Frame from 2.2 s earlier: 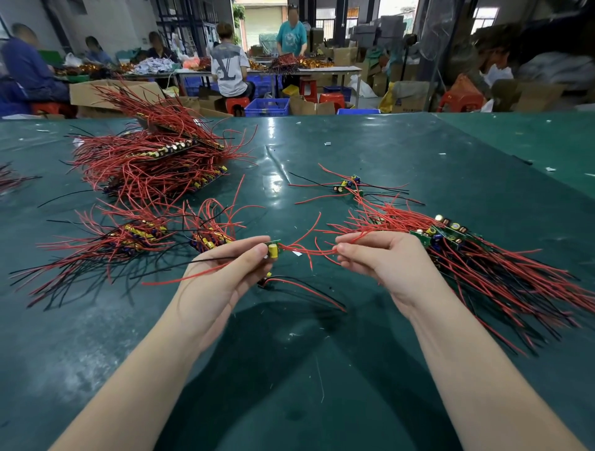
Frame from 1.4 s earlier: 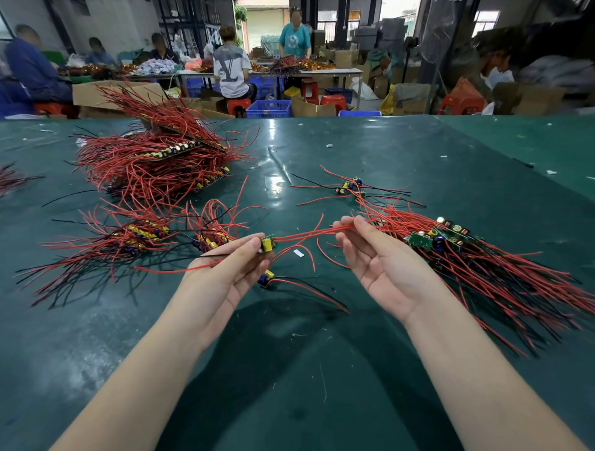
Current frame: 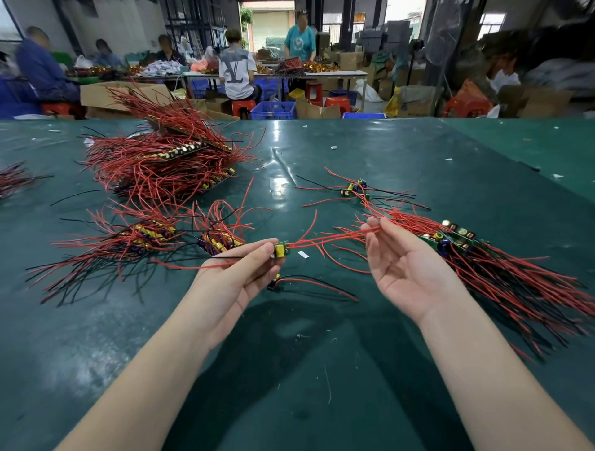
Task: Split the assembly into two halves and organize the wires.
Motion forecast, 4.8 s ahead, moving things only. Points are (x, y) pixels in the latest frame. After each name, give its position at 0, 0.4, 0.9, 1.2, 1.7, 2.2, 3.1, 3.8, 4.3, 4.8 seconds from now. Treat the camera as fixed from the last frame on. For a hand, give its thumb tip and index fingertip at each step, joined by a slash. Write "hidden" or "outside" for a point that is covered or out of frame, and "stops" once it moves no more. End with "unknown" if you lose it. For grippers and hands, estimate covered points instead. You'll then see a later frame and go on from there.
small circuit board with red and black wires: (279, 250) (280, 247) (298, 248) (311, 240) (349, 222) (353, 217) (306, 259) (306, 259) (319, 249) (340, 237)
left hand: (268, 250)/(280, 242) (269, 248)/(276, 232) (281, 256)/(297, 240) (276, 253)/(284, 242) (244, 226)/(280, 229) (281, 268)/(294, 268) (299, 280)/(319, 289) (298, 277)/(304, 288) (301, 282)/(317, 294) (301, 282)/(318, 295)
right hand: (374, 219)/(366, 221) (379, 211)/(365, 217) (306, 258)/(298, 249) (317, 245)/(308, 245) (351, 223)/(349, 222) (355, 217)/(353, 218) (309, 257)/(307, 258) (307, 258)/(307, 261) (321, 246)/(322, 252) (343, 233)/(340, 238)

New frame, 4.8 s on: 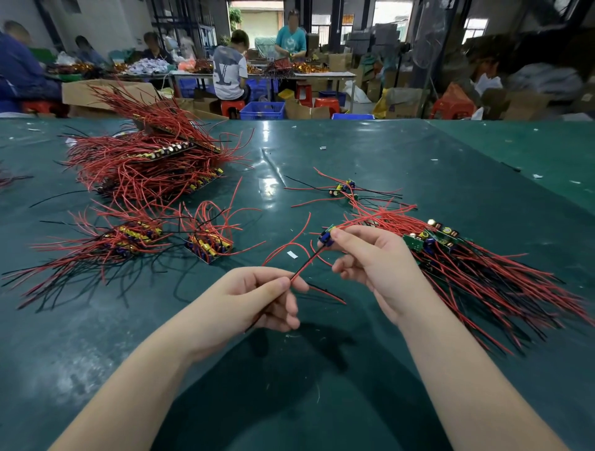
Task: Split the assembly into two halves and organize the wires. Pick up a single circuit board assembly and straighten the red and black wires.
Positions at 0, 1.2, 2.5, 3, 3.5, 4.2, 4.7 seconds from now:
small circuit board with red and black wires: (328, 236) (356, 224) (374, 209) (406, 235) (408, 237) hidden hidden
bundle of green circuit boards with straightened wires: (433, 247) (433, 247) (433, 247) (433, 247) (433, 247) (416, 246) (434, 244)
left hand: (289, 281)/(306, 294) (283, 281)/(297, 296) (281, 258)/(303, 281) (282, 260)/(298, 281) (285, 268)/(300, 285) (284, 270)/(299, 287) (281, 273)/(295, 287)
right hand: (331, 232)/(328, 237) (359, 218)/(357, 222) (374, 206)/(373, 205) (400, 221)/(405, 221) (420, 216)/(429, 230) (365, 251)/(393, 210) (391, 257)/(412, 222)

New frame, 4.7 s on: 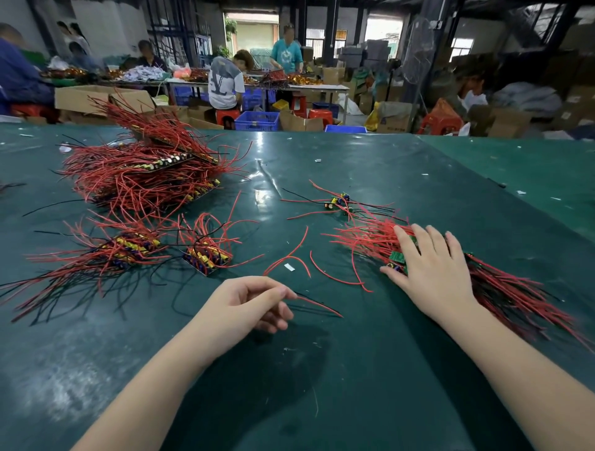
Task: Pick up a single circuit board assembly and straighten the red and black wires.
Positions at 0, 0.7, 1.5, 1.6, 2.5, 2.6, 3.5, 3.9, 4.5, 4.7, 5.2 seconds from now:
small circuit board with red and black wires: hidden hidden (260, 293) (261, 293) (280, 308) (284, 310) (291, 296) (298, 298) (306, 301) (298, 299) (297, 309)
loose curved red wires: (340, 278) (328, 277) (313, 227) stops
left hand: (280, 289)/(294, 302) (253, 267)/(272, 276) (258, 295)/(265, 270) (267, 288)/(269, 271) (285, 292)/(283, 292) (291, 295)/(286, 295) (292, 303)/(295, 295) (299, 309)/(303, 300) (306, 314)/(308, 305) (299, 309)/(301, 301) (297, 317)/(302, 309)
right hand: (386, 271)/(406, 237) (340, 271)/(339, 270) (338, 219)/(332, 209) (330, 244)/(317, 243) (287, 310)/(290, 314) (290, 297)/(292, 291) (295, 287)/(292, 284) (300, 284)/(298, 278) (307, 286)/(303, 273) (323, 264)/(314, 265) (326, 277)/(328, 278)

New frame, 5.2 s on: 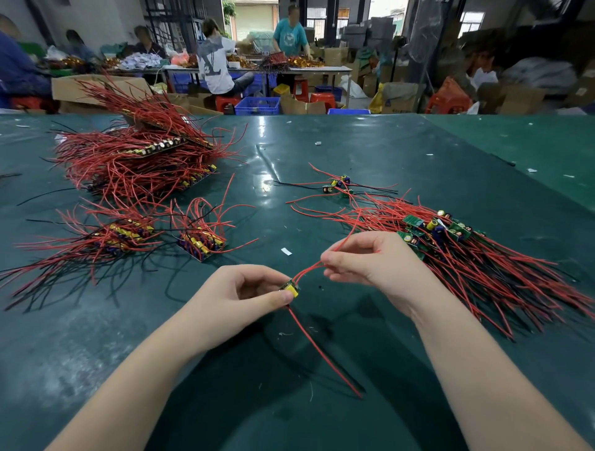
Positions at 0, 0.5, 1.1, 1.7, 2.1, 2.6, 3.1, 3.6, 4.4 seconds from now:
small circuit board with red and black wires: (290, 291) (283, 296) (272, 284) (272, 293) (265, 309) (270, 302) (265, 298) stops
left hand: (290, 299)/(296, 292) (285, 284)/(296, 284) (279, 267)/(288, 271) (279, 276)/(288, 275) (283, 298)/(287, 301) (282, 276)/(296, 276) (276, 274)/(291, 277) (276, 276)/(288, 276) (272, 274)/(285, 275)
right hand: (321, 259)/(323, 259) (312, 264)/(316, 255) (305, 254)/(302, 242) (294, 257)/(292, 256) (291, 279)/(287, 273) (305, 252)/(297, 249) (317, 235)/(303, 249) (322, 238)/(310, 247) (343, 224)/(326, 233)

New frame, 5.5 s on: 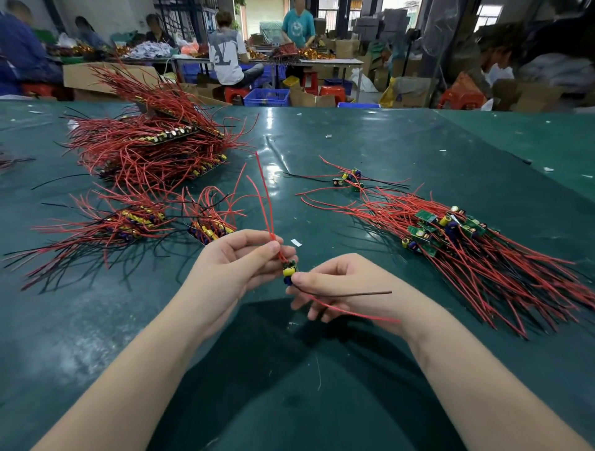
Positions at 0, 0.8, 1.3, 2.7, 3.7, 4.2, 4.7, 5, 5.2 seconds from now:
small circuit board with red and black wires: (289, 272) (282, 270) (278, 264) (290, 273) (312, 268) (300, 268) (299, 265) (297, 263) (294, 263)
left hand: (274, 246)/(279, 241) (271, 243)/(274, 240) (265, 237)/(268, 236) (221, 212)/(227, 208) (223, 217)/(227, 223) (200, 199)/(210, 204) (217, 200)/(233, 202) (244, 218)/(254, 214) (246, 220)/(259, 218)
right hand: (288, 275)/(285, 296) (286, 294)/(282, 298) (288, 290)/(278, 290) (304, 282)/(295, 291) (325, 268)/(318, 277) (311, 274)/(305, 287) (313, 275)/(302, 288) (310, 275)/(299, 288) (307, 275)/(296, 288)

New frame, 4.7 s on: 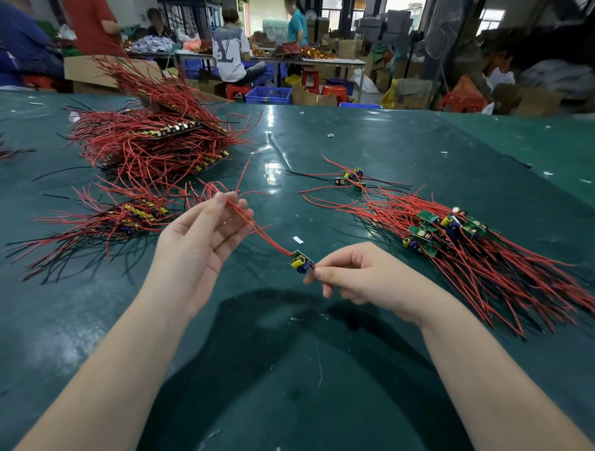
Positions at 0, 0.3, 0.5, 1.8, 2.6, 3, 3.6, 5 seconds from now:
small circuit board with red and black wires: (301, 262) (299, 260) (297, 260) (285, 244) (282, 243) (287, 252) (284, 247) (270, 232)
left hand: (221, 195)/(237, 197) (247, 214)/(257, 210) (249, 216)/(263, 214) (277, 240)/(290, 244) (279, 238)/(288, 241) (290, 249)/(294, 253) (279, 243)/(289, 246) (262, 226)/(272, 232)
right hand: (314, 272)/(304, 285) (312, 272)/(301, 284) (309, 272)/(298, 284) (307, 248)/(298, 255) (313, 252)/(309, 251) (301, 273)/(304, 275) (307, 260)/(309, 272) (328, 244)/(318, 256)

